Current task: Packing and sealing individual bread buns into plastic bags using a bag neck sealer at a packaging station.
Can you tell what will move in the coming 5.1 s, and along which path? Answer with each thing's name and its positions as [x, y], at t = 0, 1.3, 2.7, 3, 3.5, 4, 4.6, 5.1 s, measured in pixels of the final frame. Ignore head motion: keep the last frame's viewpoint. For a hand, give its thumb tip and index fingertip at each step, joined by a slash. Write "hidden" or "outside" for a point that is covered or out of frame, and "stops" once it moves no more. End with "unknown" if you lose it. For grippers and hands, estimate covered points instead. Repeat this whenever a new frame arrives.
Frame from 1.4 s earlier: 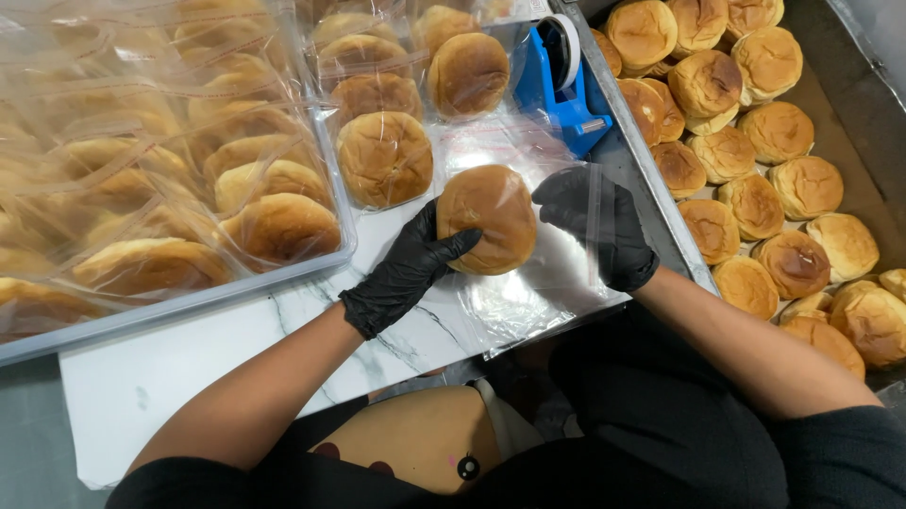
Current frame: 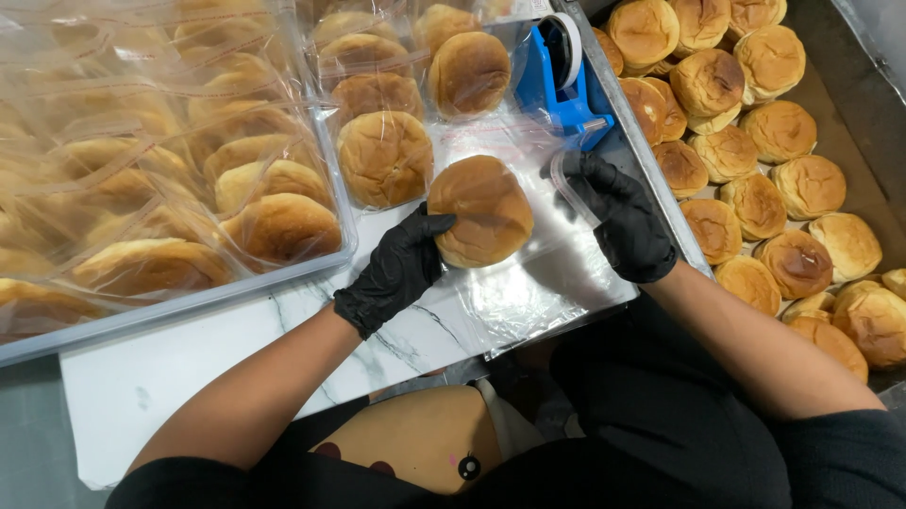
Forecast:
bread bun in clear plastic bag: [481, 212] [497, 199] [503, 216] [505, 232] [508, 231] [516, 231] [519, 226] [519, 223]
left hand: [460, 211]/[466, 190] [464, 196]/[465, 181] [430, 207]/[430, 215] [437, 214]/[433, 220] [428, 207]/[425, 214] [449, 194]/[448, 209] [460, 215]/[462, 218] [445, 206]/[442, 214]
right hand: [578, 175]/[558, 163] [570, 172]/[573, 163] [567, 169]/[564, 175] [545, 181]/[531, 176] [546, 181]/[530, 177] [551, 173]/[532, 181] [553, 193]/[537, 189] [561, 185]/[542, 183]

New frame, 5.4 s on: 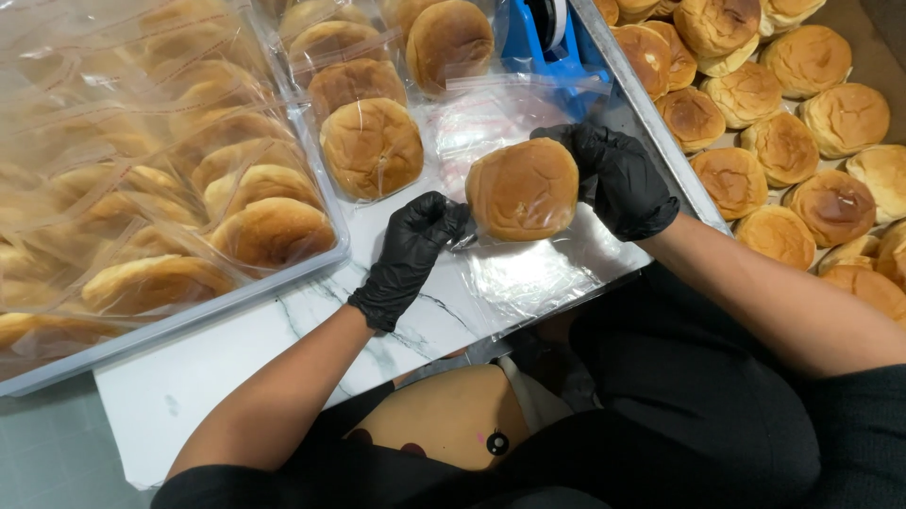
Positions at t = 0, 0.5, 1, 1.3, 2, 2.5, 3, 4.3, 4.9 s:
bread bun in clear plastic bag: [521, 189] [517, 199] [506, 215] [493, 201] [479, 185] [489, 195] [492, 201] [495, 204] [495, 215]
left hand: [465, 208]/[460, 220] [458, 216]/[448, 212] [489, 223]/[481, 190] [473, 207]/[461, 179] [460, 190]/[449, 168] [468, 202]/[456, 173] [476, 205]/[464, 174] [471, 205]/[464, 177] [463, 194]/[467, 175]
right hand: [554, 146]/[532, 148] [563, 138]/[538, 142] [543, 137]/[531, 147] [542, 150]/[530, 139] [540, 152]/[542, 168] [551, 134]/[553, 142] [541, 147]/[538, 148] [552, 129]/[533, 136] [514, 172]/[497, 163]

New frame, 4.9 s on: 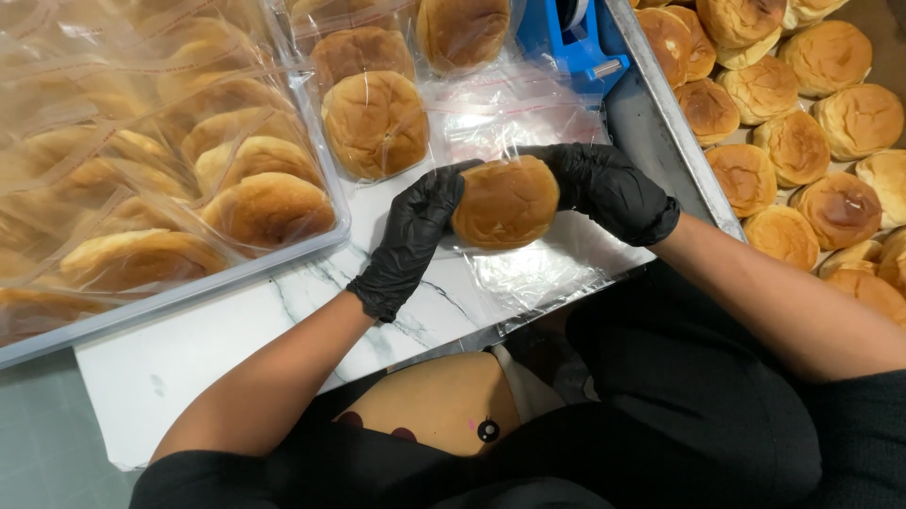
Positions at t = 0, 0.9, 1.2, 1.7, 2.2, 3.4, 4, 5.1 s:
bread bun in clear plastic bag: [505, 202] [511, 197] [523, 187] [534, 169] [540, 162] [516, 204] [518, 203] [514, 210]
left hand: [473, 178]/[478, 158] [445, 158]/[453, 135] [466, 186]/[477, 183] [466, 190]/[464, 194] [462, 181]/[459, 185] [500, 223]/[502, 185] [485, 217]/[504, 188] [501, 211]/[508, 182]
right hand: [530, 158]/[510, 147] [550, 145]/[527, 147] [550, 136]/[529, 143] [549, 124]/[528, 132] [551, 118]/[530, 125] [546, 130]/[530, 133] [613, 100]/[598, 103] [526, 207]/[509, 134]

